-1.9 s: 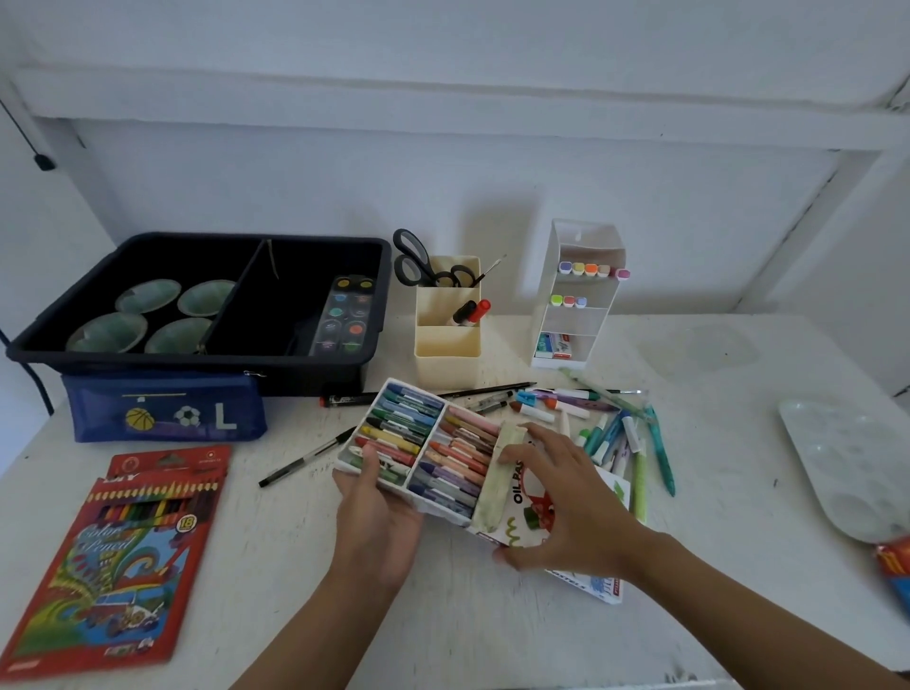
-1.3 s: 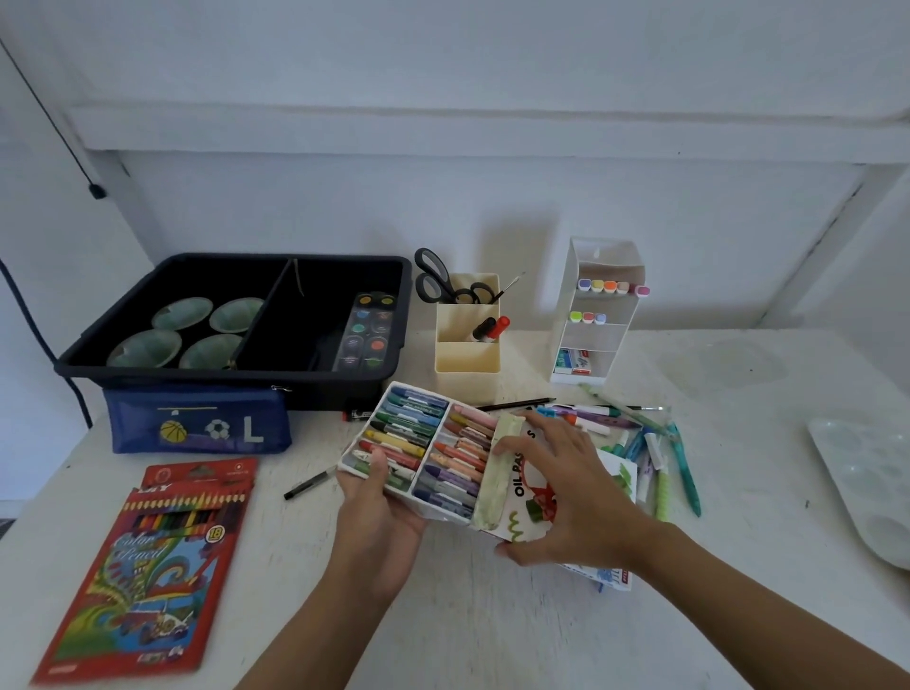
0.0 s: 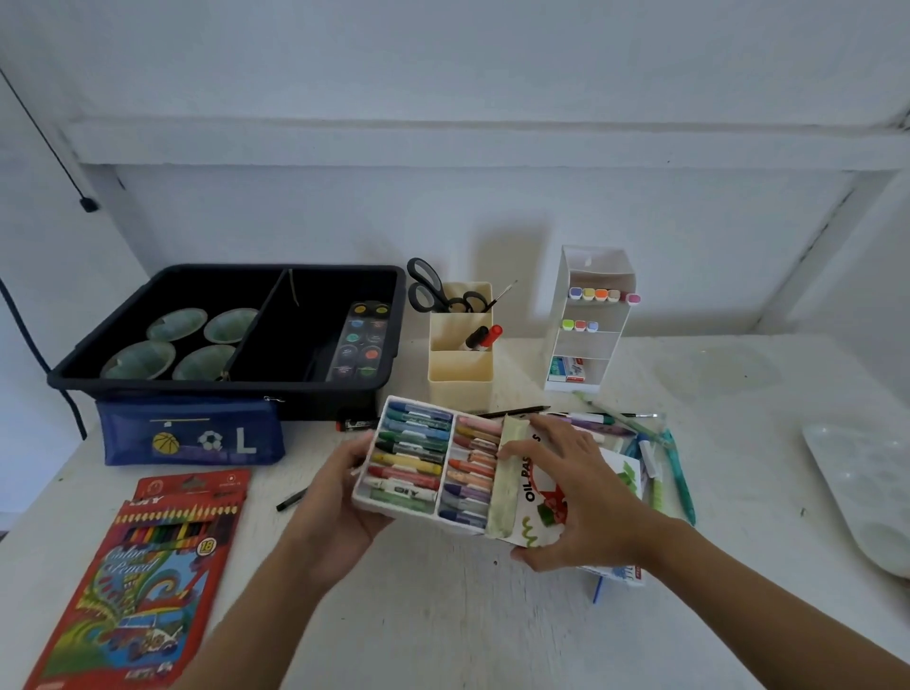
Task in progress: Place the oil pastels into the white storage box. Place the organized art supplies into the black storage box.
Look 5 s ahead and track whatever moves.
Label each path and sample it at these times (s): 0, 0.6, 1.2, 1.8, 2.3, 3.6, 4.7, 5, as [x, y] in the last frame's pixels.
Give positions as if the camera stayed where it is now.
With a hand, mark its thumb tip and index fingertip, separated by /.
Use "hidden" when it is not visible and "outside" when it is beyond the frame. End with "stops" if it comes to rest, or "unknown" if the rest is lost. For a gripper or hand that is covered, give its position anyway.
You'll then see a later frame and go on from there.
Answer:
white tray of oil pastels: [438, 467] [438, 486] [433, 486] [427, 485] [429, 495] hidden hidden hidden
oil pastels cardboard box: [572, 502] [569, 507] [538, 504] [527, 509] [513, 505] [505, 514] [462, 475] [462, 476]
left hand: [377, 443]/[405, 444] [421, 467]/[409, 425] [451, 470]/[432, 437] [406, 454]/[429, 451] [426, 448]/[459, 474] [435, 474]/[447, 473] [430, 464]/[429, 425] [430, 453]/[433, 436]
right hand: [508, 554]/[498, 445] [505, 572]/[477, 463] [470, 568]/[452, 451] [456, 563]/[452, 439] [451, 565]/[443, 433] [452, 503]/[468, 422] [492, 441]/[485, 429] [493, 446]/[489, 439]

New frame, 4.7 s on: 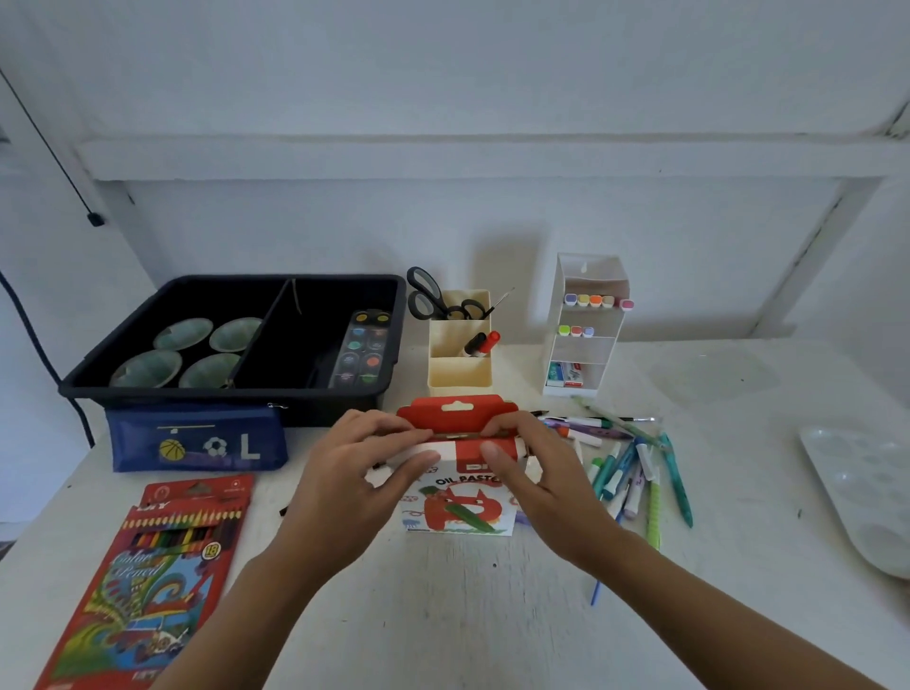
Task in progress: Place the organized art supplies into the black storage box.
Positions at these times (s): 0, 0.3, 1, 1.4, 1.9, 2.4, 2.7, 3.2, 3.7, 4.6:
oil pastels cardboard box: [459, 477] [459, 477] [459, 471] [458, 469] [457, 455] [449, 468] [434, 485] [394, 503] [473, 516] [273, 331]
left hand: [428, 466]/[427, 428] [428, 456]/[431, 440] [414, 423]/[392, 378] [413, 408]/[422, 404] [415, 403]/[419, 398] [410, 410]/[417, 408] [400, 420]/[406, 429] [359, 440]/[365, 446] [434, 444]/[441, 447] [237, 266]/[241, 270]
right hand: [489, 443]/[482, 432] [489, 448]/[486, 441] [491, 416]/[488, 406] [494, 402]/[488, 399] [495, 397]/[495, 394] [486, 403]/[478, 402] [469, 420]/[469, 421] [425, 439]/[437, 411] [509, 427]/[504, 434] [331, 326]/[337, 313]

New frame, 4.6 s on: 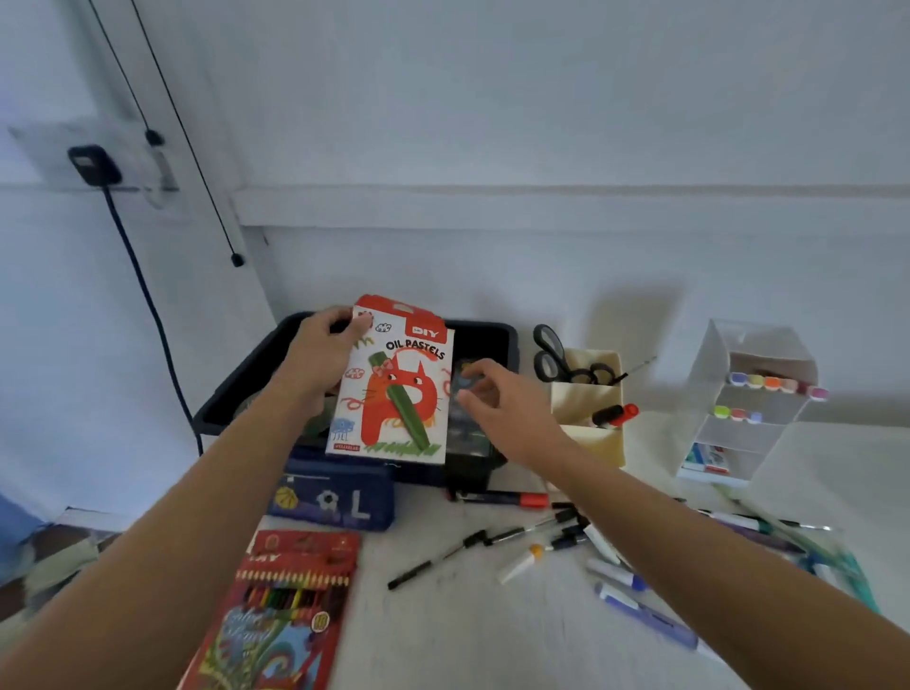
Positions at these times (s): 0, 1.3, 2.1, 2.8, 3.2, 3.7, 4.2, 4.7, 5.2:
oil pastels cardboard box: [394, 384] [368, 339] [377, 351] [408, 396] [407, 385] [397, 376] [389, 357] stops
watercolor paint set: [469, 413] [463, 405] [461, 398] [463, 390] [461, 397] [463, 401] [466, 403] [437, 390] [407, 394]
left hand: [367, 317]/[369, 319] [367, 300]/[367, 304] [382, 312]/[379, 321] [422, 392]/[427, 388] [393, 421]/[417, 392] [403, 419]/[410, 423] [460, 411]/[452, 418] [426, 392]/[431, 402] [398, 409]/[390, 414]
right hand: [457, 386]/[461, 371] [471, 435]/[428, 420] [464, 405]/[432, 409] [456, 402]/[441, 404] [455, 414]/[440, 415] [462, 406]/[439, 383] [486, 401]/[477, 399] [434, 389]/[441, 365] [409, 399]/[414, 385]

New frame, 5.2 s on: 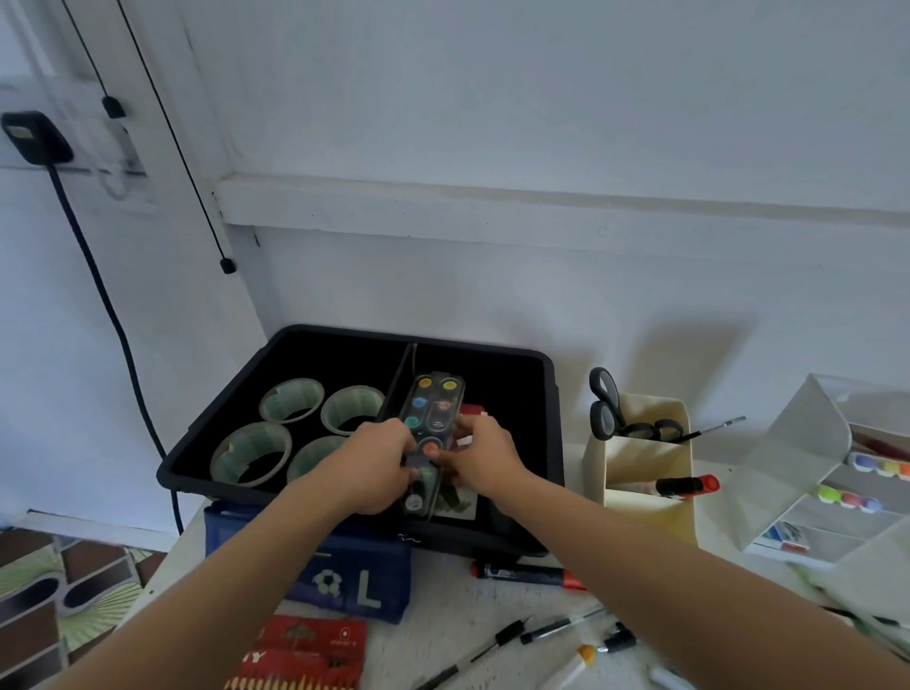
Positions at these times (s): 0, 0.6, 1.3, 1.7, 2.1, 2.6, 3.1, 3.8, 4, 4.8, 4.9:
oil pastels cardboard box: [458, 491] [458, 491] [460, 459] stops
watercolor paint set: [427, 442] [422, 446] [424, 444] [423, 453] [421, 456] [401, 488] stops
red colored pencil box: [301, 657] [301, 657] [301, 657] [301, 657] [301, 657] [301, 657] [301, 657] outside outside [325, 665] [328, 643]
left hand: [417, 465]/[407, 471] [410, 474]/[401, 469] [413, 462]/[408, 461] [407, 458]/[401, 471] [400, 450]/[390, 475] [359, 526]/[370, 509] [388, 482]/[390, 501] outside/[221, 682] outside/[221, 684] outside/[255, 665] outside/[250, 646]
right hand: [428, 448]/[434, 428] [423, 472]/[439, 429] [457, 478]/[451, 460] [470, 500]/[454, 487] [450, 484]/[446, 485] [440, 544]/[451, 534] [466, 466]/[466, 481] outside/[339, 672] outside/[327, 653] outside/[387, 633] outside/[372, 662]

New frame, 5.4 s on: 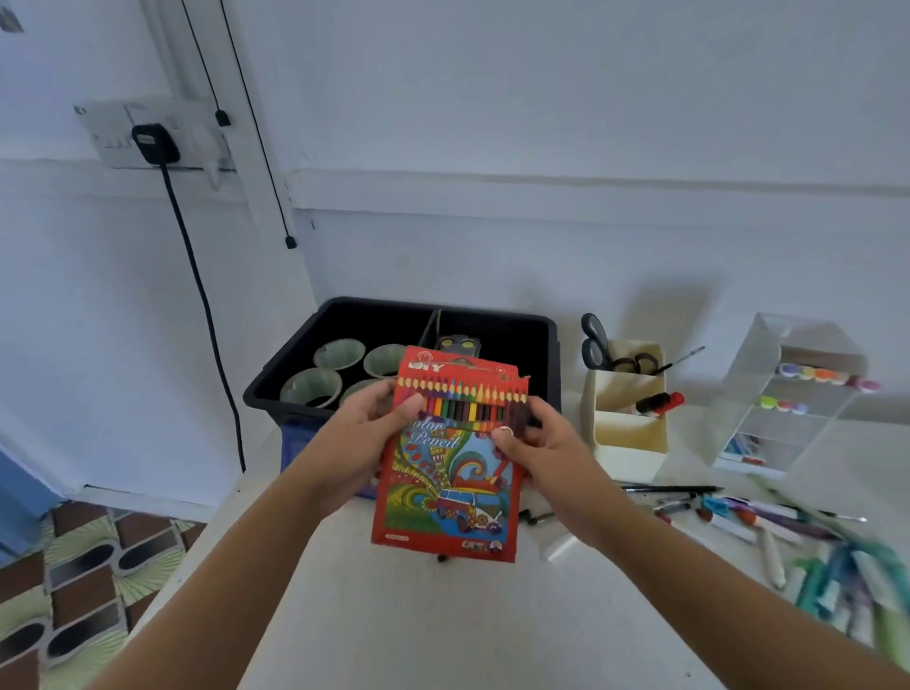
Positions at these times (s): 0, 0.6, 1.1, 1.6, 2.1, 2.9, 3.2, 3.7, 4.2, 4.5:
watercolor paint set: [458, 347] [451, 376] [451, 381] [454, 375] [448, 375] stops
red colored pencil box: [452, 455] [512, 377] [524, 378] [493, 407] [485, 413] [479, 406] [480, 400] [483, 393] stops
blue zippered pencil case: [299, 445] [299, 445] [299, 445] [299, 445] [299, 445] [299, 445] [299, 445] [299, 445] [299, 445] [358, 469]
left hand: [422, 400]/[425, 395] [461, 382]/[450, 377] [478, 400]/[457, 355] [471, 366]/[454, 370] [478, 392]/[462, 361] [474, 397]/[466, 359] [476, 396]/[465, 370] [512, 431]/[517, 431] [383, 476]/[377, 438] [372, 486]/[363, 441]
right hand: [491, 429]/[496, 410] [541, 338]/[551, 328] [548, 348]/[560, 327] [504, 379]/[527, 348] [490, 395]/[513, 353] [481, 402]/[495, 384] [484, 396]/[487, 383] [552, 443]/[540, 423] [455, 490]/[458, 467] [415, 470]/[424, 458]

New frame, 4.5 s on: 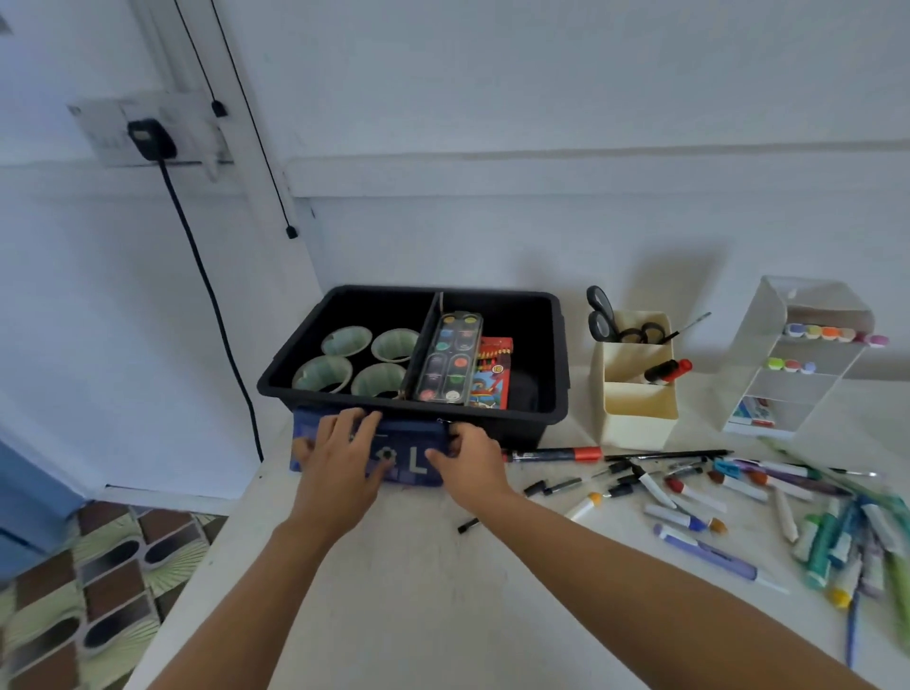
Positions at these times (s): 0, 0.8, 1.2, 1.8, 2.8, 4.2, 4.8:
blue zippered pencil case: [373, 450] [540, 524] [558, 558] [550, 559] [545, 571] [607, 548] [638, 559]
black capped ballpoint pen: [502, 506] [502, 506] [502, 506] [510, 498] [573, 471] [664, 412] [664, 415]
left hand: [385, 467]/[374, 425] [519, 530]/[495, 531] [498, 551]/[505, 545] [494, 552]/[506, 530] [480, 539]/[500, 535] [539, 502]/[561, 503] [565, 511]/[588, 510]
right hand: [427, 449]/[435, 438] [605, 514]/[606, 510] [619, 515]/[613, 481] [531, 482]/[520, 490] [616, 475]/[598, 467] [670, 398]/[684, 389] [653, 498]/[647, 491]

